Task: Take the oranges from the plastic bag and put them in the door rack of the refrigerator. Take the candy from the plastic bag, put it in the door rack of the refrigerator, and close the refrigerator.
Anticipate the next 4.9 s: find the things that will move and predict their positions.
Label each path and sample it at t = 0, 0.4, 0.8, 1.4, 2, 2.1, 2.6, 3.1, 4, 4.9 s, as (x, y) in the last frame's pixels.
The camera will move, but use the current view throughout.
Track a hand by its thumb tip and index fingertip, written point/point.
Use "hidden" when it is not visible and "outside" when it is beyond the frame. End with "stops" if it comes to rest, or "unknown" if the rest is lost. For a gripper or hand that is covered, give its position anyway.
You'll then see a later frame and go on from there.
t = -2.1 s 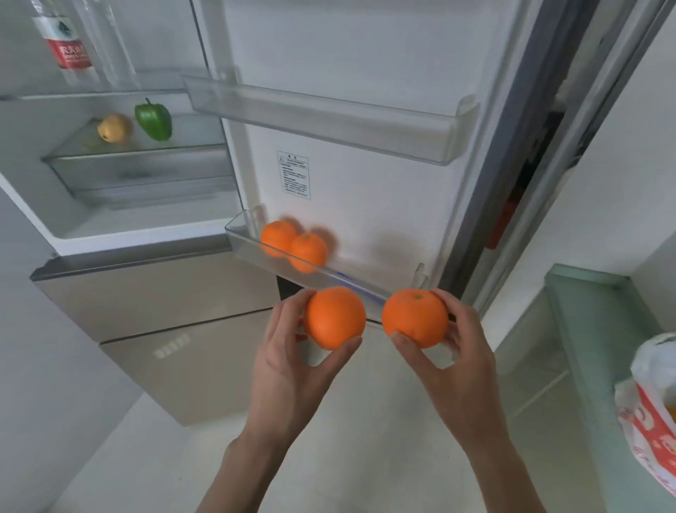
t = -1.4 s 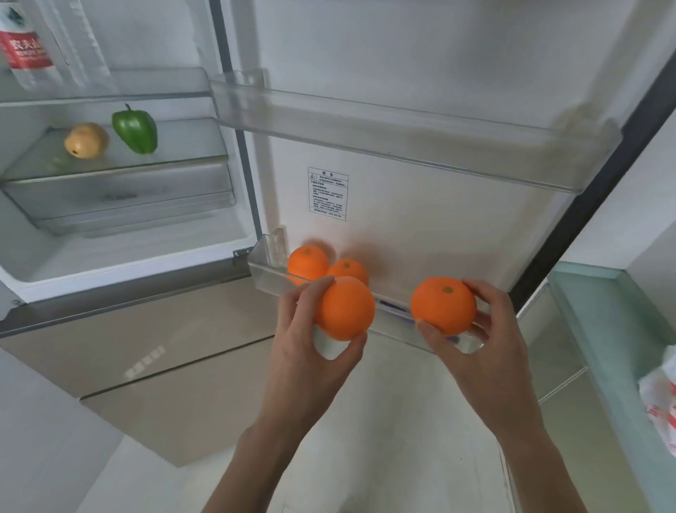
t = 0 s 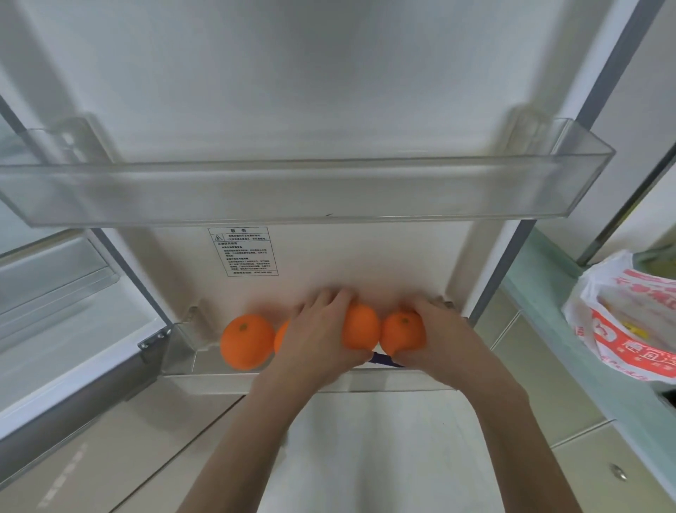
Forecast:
left hand: (368, 350)/(357, 294) (362, 342)/(346, 295) (369, 365)/(369, 323) outside outside outside outside/(669, 302) (664, 308)/(660, 295) (618, 322)/(611, 304) (607, 318)/(605, 315)
right hand: (399, 355)/(399, 310) (388, 343)/(400, 297) (422, 382)/(449, 336) outside outside outside outside outside (619, 333)/(628, 316) (628, 333)/(625, 332)

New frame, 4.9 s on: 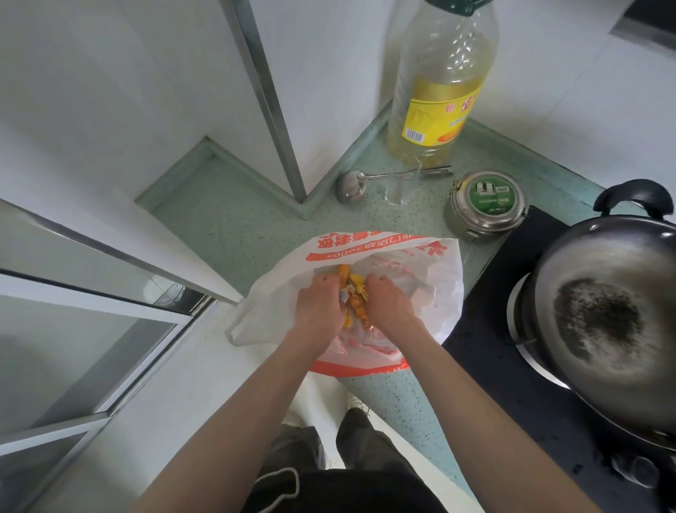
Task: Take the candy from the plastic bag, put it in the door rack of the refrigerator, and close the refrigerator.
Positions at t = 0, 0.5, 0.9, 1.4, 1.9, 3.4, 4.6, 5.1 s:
handful of gold and blue wrapped candies: (344, 292) (343, 290) (346, 289) (352, 297) (341, 299) (344, 279) (347, 338) (315, 512)
handful of yellow wrapped candies: (360, 293) (359, 290) (374, 283) (386, 285) (381, 283) (390, 296) (412, 330) (427, 446)
left hand: (341, 295)/(338, 288) (341, 292)/(334, 277) (356, 283)/(336, 265) (352, 274)/(348, 269) (341, 294)/(329, 268) (328, 283)/(334, 271) (358, 329)/(359, 317) (336, 482)/(332, 470)
right hand: (372, 295)/(370, 292) (351, 294)/(370, 287) (373, 296)/(386, 287) (386, 297)/(392, 284) (384, 297)/(383, 293) (384, 298)/(393, 306) (390, 319)/(387, 311) (378, 439)/(382, 440)

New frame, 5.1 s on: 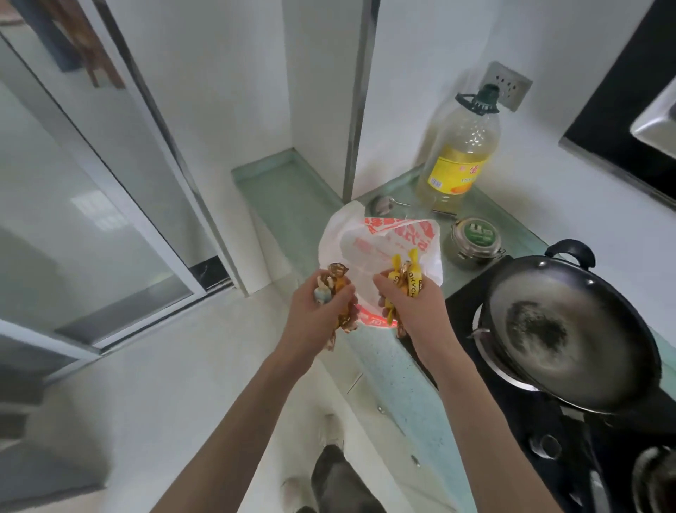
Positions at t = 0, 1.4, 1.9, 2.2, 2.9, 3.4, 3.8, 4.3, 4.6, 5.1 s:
handful of yellow wrapped candies: (404, 286) outside hidden hidden hidden hidden hidden hidden hidden hidden

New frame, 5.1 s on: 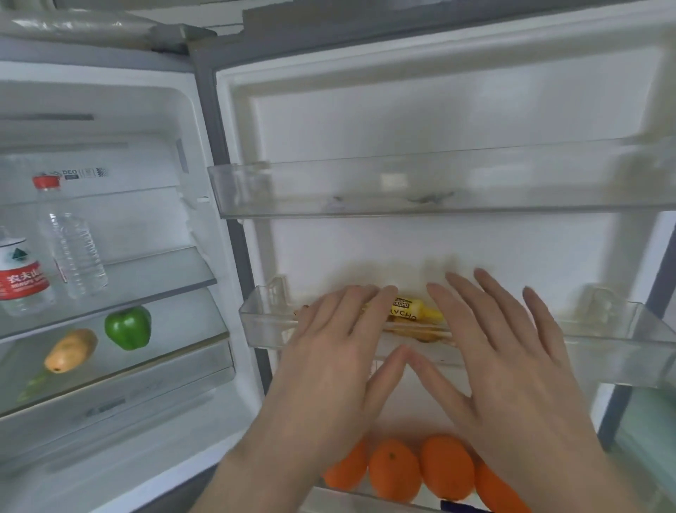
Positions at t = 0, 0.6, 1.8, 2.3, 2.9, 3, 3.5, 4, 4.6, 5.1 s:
refrigerator door: (438, 275) (438, 275) (438, 275) (446, 267) (507, 305) (508, 324) (345, 474) (73, 437) outside (24, 281)
left hand: (406, 343)/(394, 293) outside/(345, 469) outside/(654, 481) outside outside outside unknown
right hand: (417, 352)/(438, 293) outside/(502, 437) outside outside/(638, 292) outside outside unknown

